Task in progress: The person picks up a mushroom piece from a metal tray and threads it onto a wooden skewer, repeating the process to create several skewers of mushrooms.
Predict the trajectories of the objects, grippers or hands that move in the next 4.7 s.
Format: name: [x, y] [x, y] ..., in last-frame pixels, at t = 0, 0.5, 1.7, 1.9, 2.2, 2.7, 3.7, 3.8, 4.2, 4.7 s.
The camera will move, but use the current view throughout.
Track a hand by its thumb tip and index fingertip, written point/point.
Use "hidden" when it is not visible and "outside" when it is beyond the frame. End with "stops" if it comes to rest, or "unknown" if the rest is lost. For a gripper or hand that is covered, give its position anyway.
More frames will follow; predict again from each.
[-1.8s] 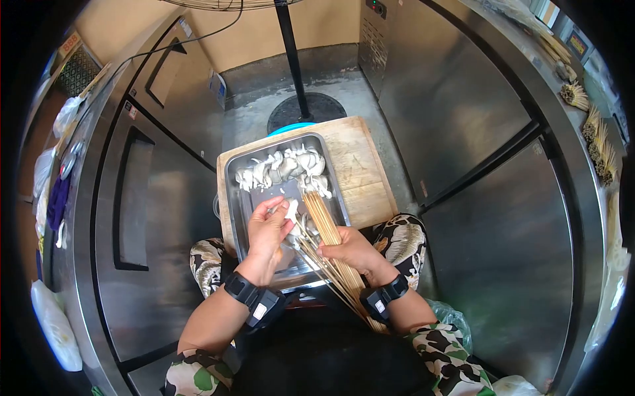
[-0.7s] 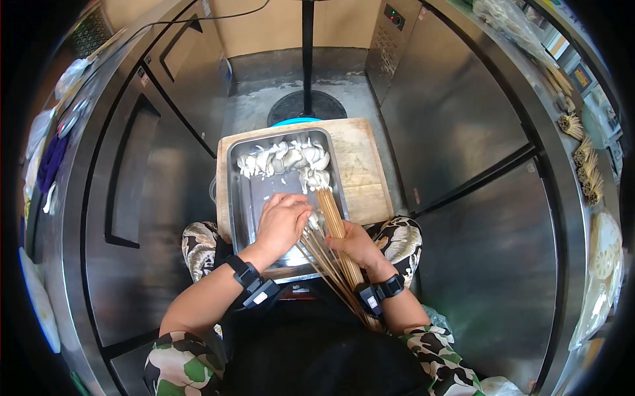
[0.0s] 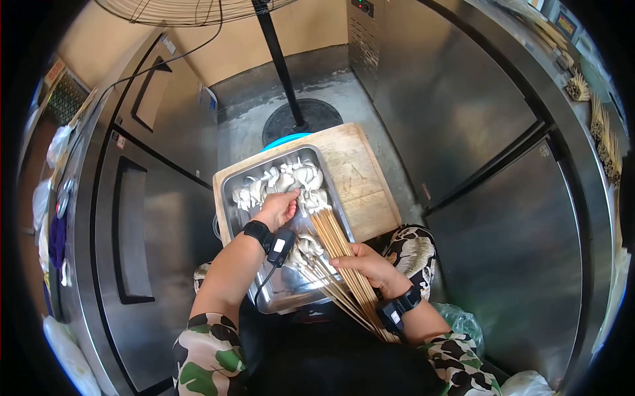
bundle of wooden skewers: [350, 274] [352, 276] [351, 284] [350, 283] [351, 283] [351, 283] [357, 288] [357, 290] [358, 284] [357, 281]
white oyster mushroom piece: [297, 194] [289, 198] [290, 215] [289, 214] [292, 218] [296, 223] [302, 240] [303, 241] [305, 247] [308, 247]
left hand: [299, 190]/[293, 198] [287, 197]/[281, 196] [289, 211]/[284, 201] [289, 211]/[283, 200] [295, 218]/[288, 205] [296, 216]/[293, 212] [293, 232]/[293, 222] [294, 230]/[294, 222] [288, 230]/[292, 229] [299, 227]/[299, 223]
right hand: [333, 261]/[327, 257] [334, 261]/[327, 257] [328, 270]/[327, 268] [328, 270]/[328, 268] [329, 270]/[328, 267] [328, 270]/[328, 267] [332, 276]/[330, 269] [331, 280]/[330, 271] [336, 260]/[331, 257] [338, 261]/[333, 259]

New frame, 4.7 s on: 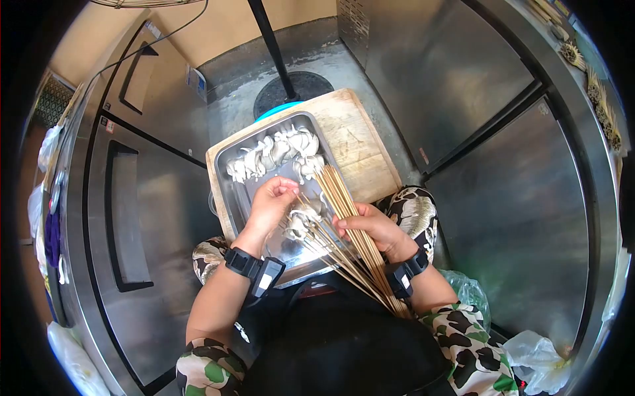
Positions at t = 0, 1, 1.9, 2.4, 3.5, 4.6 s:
white oyster mushroom piece: hidden [298, 167] [282, 172] [287, 176] [292, 178] [308, 206]
left hand: [297, 192]/[297, 188] [300, 171]/[296, 168] [274, 168]/[272, 162] [283, 170]/[280, 163] [292, 176]/[288, 168] [292, 204]/[287, 193]
right hand: [340, 224]/[335, 222] [334, 223]/[328, 220] [334, 230]/[331, 227] stops

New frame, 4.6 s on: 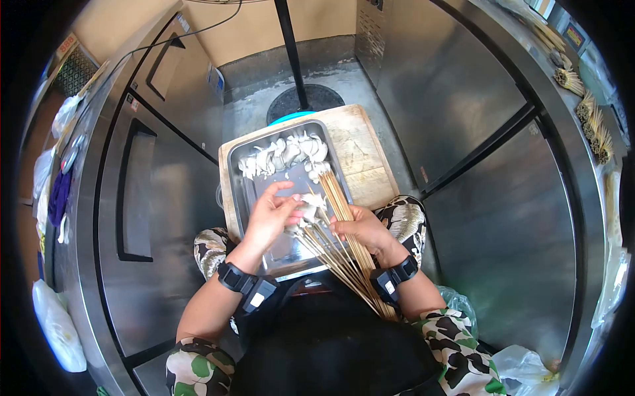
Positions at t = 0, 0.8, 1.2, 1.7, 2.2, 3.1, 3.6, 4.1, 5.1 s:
bundle of wooden skewers: [355, 247] [350, 248] [350, 239] [345, 236] [350, 244] [355, 248] stops
white oyster mushroom piece: hidden hidden [313, 170] [308, 175] [285, 166] [300, 184] [300, 183] [299, 176] [307, 188]
left hand: [297, 198]/[294, 188] [310, 214]/[310, 207] [301, 177]/[312, 162] [303, 178]/[307, 172] [279, 163]/[281, 156] [297, 179]/[299, 163] [294, 180]/[294, 164] [295, 169]/[296, 156] [304, 182]/[302, 172]

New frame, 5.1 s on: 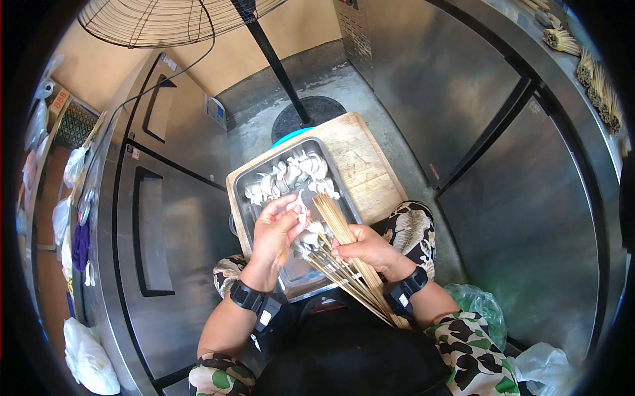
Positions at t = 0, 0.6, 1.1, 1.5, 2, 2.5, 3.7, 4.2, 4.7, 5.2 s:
bundle of wooden skewers: [358, 261] [347, 269] [344, 272] [349, 270] [346, 267] [343, 254] [343, 251] [344, 256] [345, 249] [349, 265]
white oyster mushroom piece: [302, 213] [294, 230] [297, 243] [301, 243] hidden hidden hidden hidden hidden hidden
white oyster mushroom piece: hidden hidden hidden hidden hidden hidden hidden hidden [322, 169] [276, 193]
left hand: [298, 208]/[296, 198] [291, 229]/[289, 219] [286, 245]/[283, 232] [295, 255]/[291, 248] [288, 206]/[290, 202] [321, 191]/[332, 182] [317, 175]/[314, 172] [318, 180]/[316, 173] [324, 175]/[319, 171] [269, 189]/[276, 178]
right hand: [334, 253]/[335, 247] [322, 265]/[322, 259] [320, 266]/[320, 261] [324, 260]/[324, 256] [326, 261]/[321, 257] [329, 255]/[324, 250] [330, 254]/[324, 249] [331, 258]/[325, 252] [330, 255]/[325, 249] [330, 260]/[329, 254]

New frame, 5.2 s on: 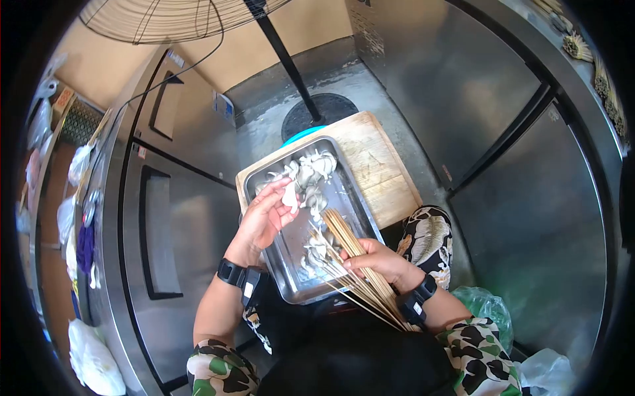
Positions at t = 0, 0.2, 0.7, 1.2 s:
white oyster mushroom piece: [291, 196] [290, 214] [296, 223] [298, 231]
left hand: [283, 191]/[291, 180] [284, 208]/[290, 197] [291, 217]/[292, 206] [293, 223]/[292, 214]
right hand: [345, 265]/[345, 259] [345, 265]/[343, 259] [343, 270]/[342, 264] [343, 278]/[342, 271]

